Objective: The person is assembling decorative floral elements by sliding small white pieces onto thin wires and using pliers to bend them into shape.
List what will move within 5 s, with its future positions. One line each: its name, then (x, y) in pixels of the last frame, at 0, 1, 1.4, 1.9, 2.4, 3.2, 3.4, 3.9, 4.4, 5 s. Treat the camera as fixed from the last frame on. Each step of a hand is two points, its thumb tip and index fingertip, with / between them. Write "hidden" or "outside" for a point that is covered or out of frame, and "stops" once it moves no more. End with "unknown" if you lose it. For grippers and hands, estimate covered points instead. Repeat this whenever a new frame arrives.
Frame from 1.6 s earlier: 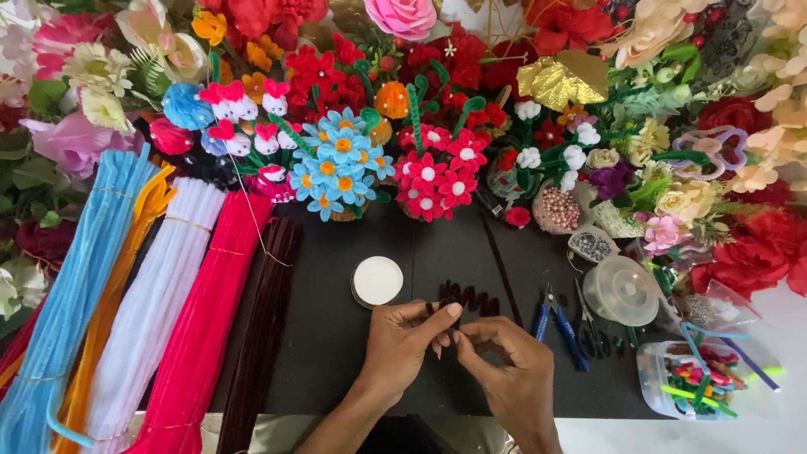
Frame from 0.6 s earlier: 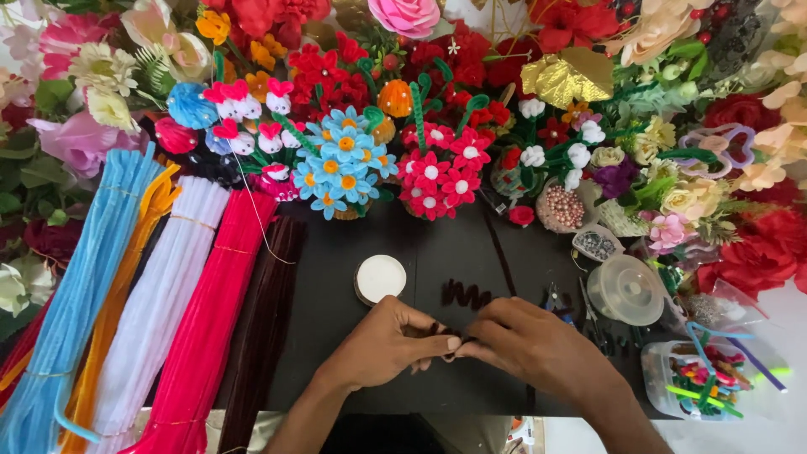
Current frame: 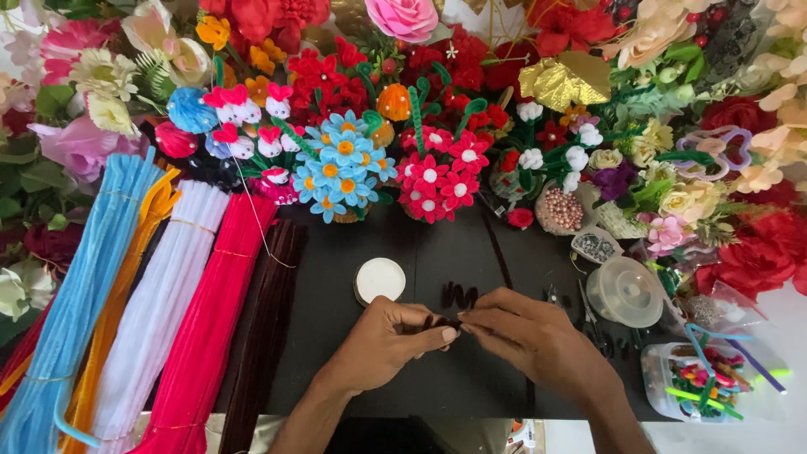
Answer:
dark brown zigzag pipe cleaner: (448, 324) (446, 301) (442, 303) (440, 307) (441, 308) (446, 315) (451, 324) (447, 344) (449, 340) (445, 331)
left hand: (453, 332)/(440, 356) (443, 307)/(438, 337) (447, 308)/(452, 321) (448, 303)/(443, 334) (450, 304)/(437, 342) (458, 315)/(452, 340) (464, 325)/(446, 355) (462, 351)/(457, 373) (460, 352)/(456, 368) (457, 341)/(447, 366)
right hand: (473, 338)/(459, 319) (474, 321)/(472, 305) (454, 334)/(453, 311) (453, 337)/(451, 325) (453, 336)/(453, 330) (456, 345)/(456, 345) (465, 358)/(459, 345) (467, 368)/(472, 344) (480, 358)/(466, 340) (471, 350)/(465, 333)

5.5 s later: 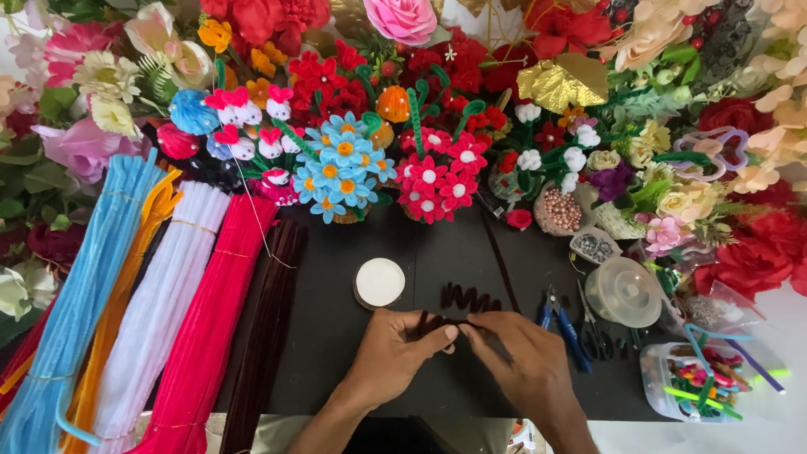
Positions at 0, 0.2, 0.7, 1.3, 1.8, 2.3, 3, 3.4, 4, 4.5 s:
dark brown zigzag pipe cleaner: (440, 322) (439, 313) (436, 313) (435, 317) (446, 347) (485, 338) (480, 333) (479, 331) (472, 324) (472, 324)
long dark brown pipe cleaner: (502, 269) (502, 269) (502, 269) (502, 269) (502, 269) (502, 269) (502, 269) (502, 269) (505, 278) (528, 278)
left hand: (452, 330)/(455, 346) (448, 319)/(447, 343) (449, 316)/(454, 337) (453, 314)/(444, 345) (461, 348)/(444, 375) (456, 332)/(462, 330) (453, 324)/(451, 341) (454, 331)/(453, 331) stops
right hand: (466, 334)/(470, 318) (477, 331)/(478, 317) (452, 343)/(456, 325) (450, 350)/(456, 329) (469, 374)/(465, 364) (501, 361)/(496, 355) (501, 354)/(496, 355) (502, 350)/(498, 351) (499, 287)/(513, 286) (525, 284)/(532, 288)

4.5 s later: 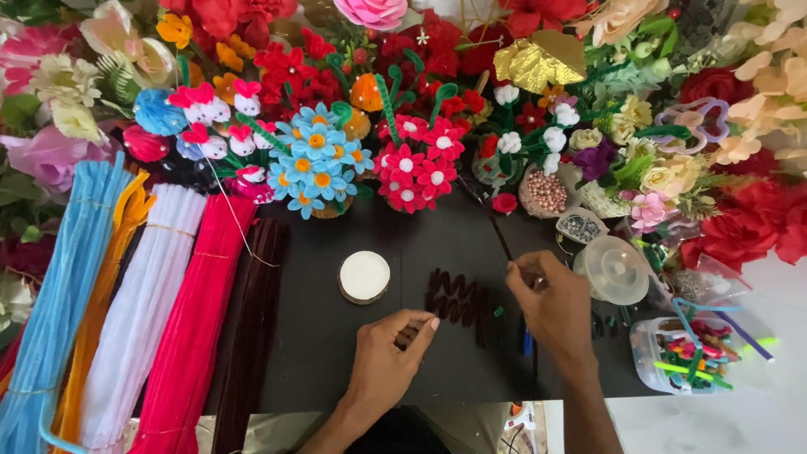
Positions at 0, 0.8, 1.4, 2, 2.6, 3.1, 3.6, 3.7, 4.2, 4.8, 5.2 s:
dark brown zigzag pipe cleaner: (458, 310) (458, 310) (458, 310) (473, 310) (468, 294) stops
long dark brown pipe cleaner: (512, 262) (459, 343) (476, 337) (493, 335) (469, 327) (468, 327) (466, 326) (465, 324) stops
left hand: (435, 324)/(438, 326) (433, 338)/(447, 331) (439, 312)/(423, 296) (449, 317)/(445, 322) (455, 310)/(459, 298) (457, 312)/(461, 303) (457, 308)/(462, 306) (458, 308)/(463, 308) (460, 306)/(464, 316) (457, 308)/(462, 312) (459, 305)/(463, 307)
right hand: (510, 268)/(517, 272) (473, 358)/(462, 345) (488, 354)/(476, 339) (495, 348)/(491, 325) (473, 341)/(472, 316) (471, 342)/(467, 322) (469, 338)/(465, 325) (468, 336)/(463, 325) (468, 327)/(465, 328) stops

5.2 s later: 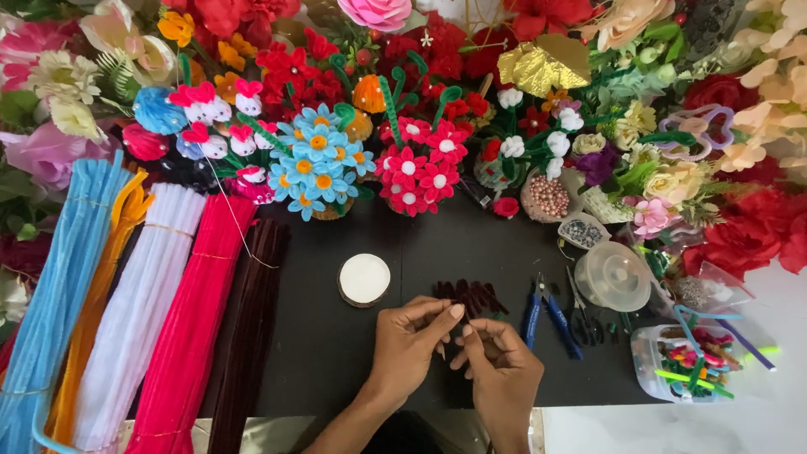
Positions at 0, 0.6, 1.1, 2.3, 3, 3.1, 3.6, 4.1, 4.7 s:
long dark brown pipe cleaner: (467, 324) (465, 322) (465, 321) (460, 329) (466, 353) (473, 364) (455, 382) (448, 374) (451, 359)
left hand: (459, 310)/(463, 312) (458, 309)/(462, 310) (457, 307)/(462, 311) (458, 316)/(464, 332) (453, 334)/(455, 346) (448, 339)/(453, 353) (444, 393)/(438, 402) (437, 380)/(439, 383) (449, 356)/(453, 363)
right hand: (466, 326)/(463, 327) (465, 325)/(460, 328) (465, 323)/(459, 327) (463, 335)/(464, 325) (454, 357)/(454, 348) (452, 365)/(449, 354) (454, 399)/(438, 362) (444, 387)/(441, 374) (465, 371)/(446, 357)

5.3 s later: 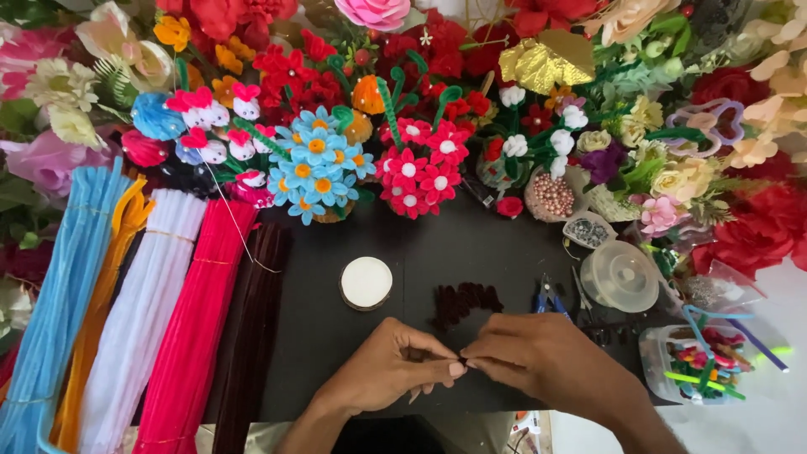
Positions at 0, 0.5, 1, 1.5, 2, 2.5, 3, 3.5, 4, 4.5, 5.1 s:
long dark brown pipe cleaner: (464, 361) (462, 342) (460, 342) (457, 336) (457, 321) (449, 329) (447, 334) (444, 334) (446, 340) (460, 355) (453, 340)
left hand: (463, 366)/(465, 372) (459, 351)/(465, 354) (457, 344)/(462, 351) (458, 338)/(463, 344) (449, 316)/(458, 313) (446, 312)/(452, 317) (446, 311)/(454, 313) (445, 312)/(452, 321) (446, 323)/(451, 334) (456, 356)/(461, 365) (450, 348)/(457, 351)
right hand: (476, 369)/(460, 361) (479, 347)/(466, 340) (472, 348)/(465, 335) (463, 345)/(465, 334) (460, 347)/(463, 319) (452, 346)/(453, 318) (449, 346)/(449, 334) (444, 346)/(444, 334) (452, 354)/(445, 347) (463, 370)/(474, 356) (472, 353)/(463, 342)

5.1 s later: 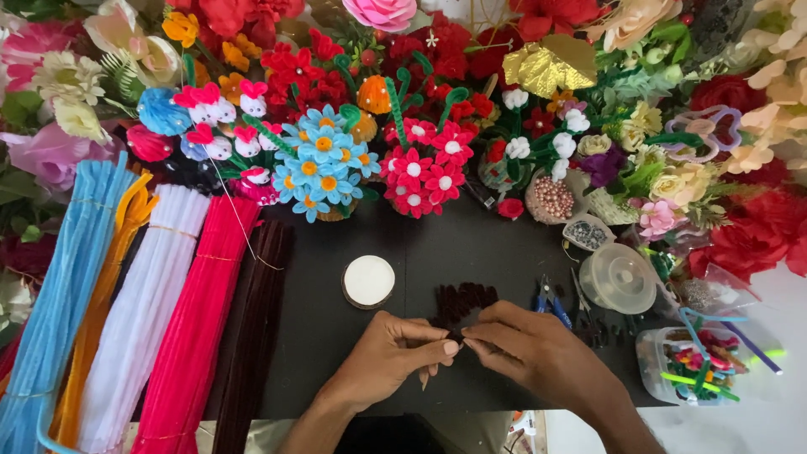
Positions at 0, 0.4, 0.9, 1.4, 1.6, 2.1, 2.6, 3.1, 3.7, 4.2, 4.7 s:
long dark brown pipe cleaner: (456, 338) (456, 330) (456, 324) (455, 316) (456, 314) (456, 323) (449, 318) (447, 327) (453, 351) (451, 346) (450, 340)
left hand: (454, 346)/(460, 348) (454, 339)/(458, 350) (454, 333)/(461, 336) (452, 324)/(460, 329) (451, 316)/(458, 318) (454, 312)/(458, 328) (451, 300)/(453, 326) (451, 307)/(449, 337) (459, 359)/(453, 379) (453, 357)/(450, 373) (453, 350)/(447, 370)
right hand: (475, 350)/(466, 340) (473, 345)/(464, 329) (465, 339)/(465, 320) (466, 328)/(471, 312) (467, 335)/(469, 314) (458, 336)/(456, 312) (456, 332)/(452, 322) (451, 340)/(450, 332) (459, 371)/(472, 351) (469, 357)/(457, 345) (471, 352)/(456, 339)

